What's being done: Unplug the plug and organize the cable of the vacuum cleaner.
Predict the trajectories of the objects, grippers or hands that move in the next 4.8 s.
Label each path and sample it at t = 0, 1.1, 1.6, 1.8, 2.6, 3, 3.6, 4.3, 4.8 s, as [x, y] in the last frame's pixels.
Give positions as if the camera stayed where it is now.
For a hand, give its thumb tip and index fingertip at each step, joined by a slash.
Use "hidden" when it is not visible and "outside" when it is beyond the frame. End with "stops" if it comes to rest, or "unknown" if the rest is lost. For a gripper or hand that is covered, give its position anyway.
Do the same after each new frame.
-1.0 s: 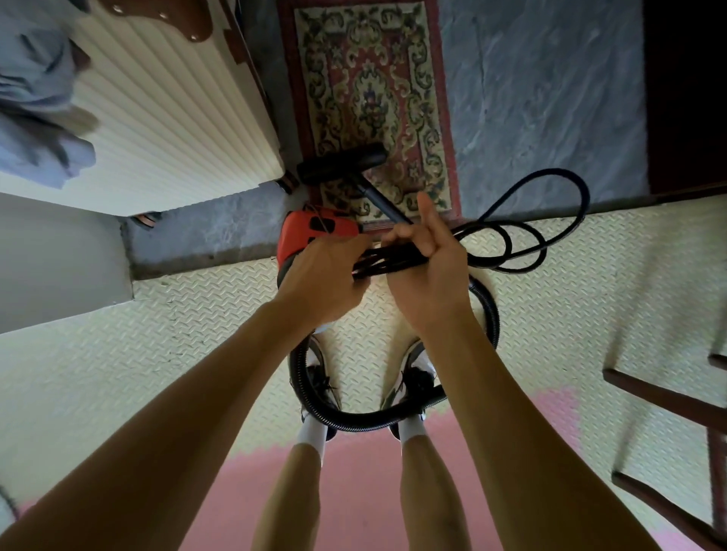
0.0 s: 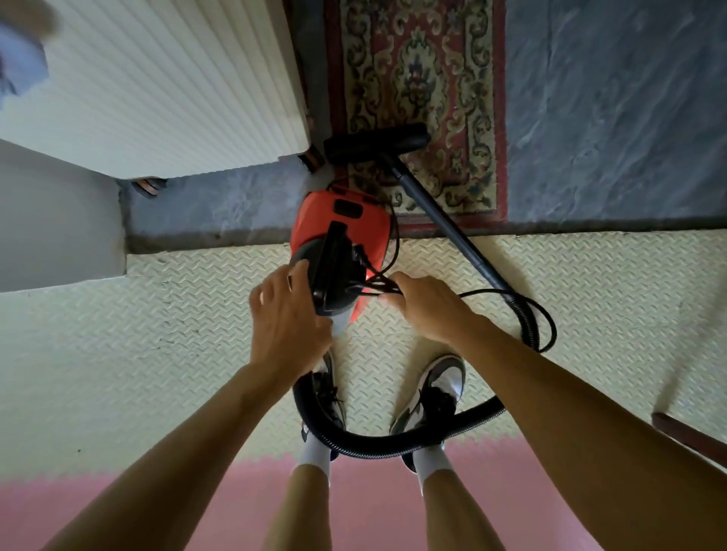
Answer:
red and black vacuum cleaner: [338, 248] [338, 248] [338, 248] [338, 248] [338, 248] [338, 248] [338, 248] [340, 229] [343, 228]
black power cord with plug: [392, 286] [370, 281] [392, 265] [398, 270] [387, 278] [352, 253] [335, 249] [366, 242] [363, 237]
black vacuum wand with floor nozzle and hose: [437, 216] [437, 216] [437, 216] [437, 216] [437, 216] [437, 216] [437, 216] [437, 216] [429, 204]
left hand: [319, 315]/[307, 265] [301, 279]/[293, 263] [315, 277]/[312, 254] [318, 280]/[311, 252] [317, 281]/[317, 251] [319, 276]/[327, 239] [278, 263]/[276, 247] [344, 230]/[321, 234] [342, 227]/[334, 231]
right hand: [379, 292]/[389, 282] [365, 281]/[372, 281] [360, 250]/[377, 262] [361, 247]/[368, 264] [342, 258]/[349, 254] [332, 261]/[333, 261] [340, 250]/[346, 249] [427, 203]/[424, 202] [424, 224]/[434, 210]

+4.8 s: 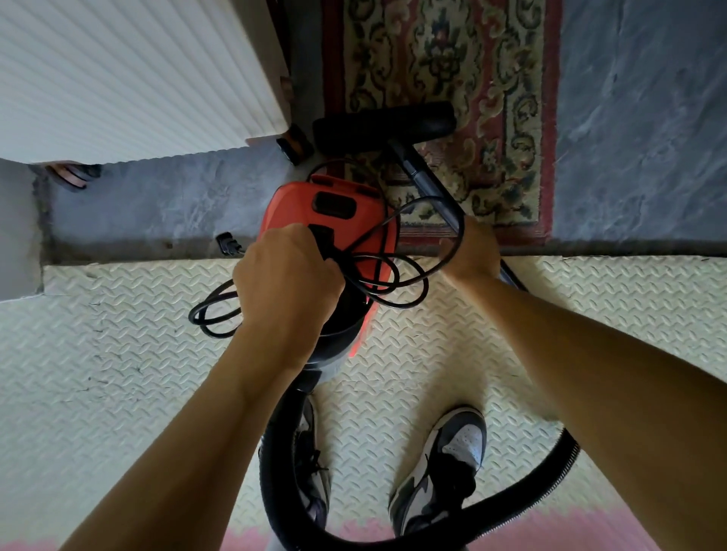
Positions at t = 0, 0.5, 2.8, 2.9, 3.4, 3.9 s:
red and black vacuum cleaner: [327, 252] [331, 254] [276, 512] [267, 492] [259, 480] [240, 525]
black power cord with plug: [354, 273] [355, 269] [231, 519] [224, 498] [219, 485] [203, 535]
black vacuum wand with floor nozzle and hose: [452, 216] [458, 209] outside outside outside outside
left hand: [321, 255]/[307, 264] [328, 253]/[305, 265] [267, 506]/[284, 493] [257, 479]/[273, 466] [253, 471]/[279, 466] [216, 546]/[241, 522]
right hand: [444, 244]/[458, 224] [466, 236]/[476, 219] outside outside outside outside

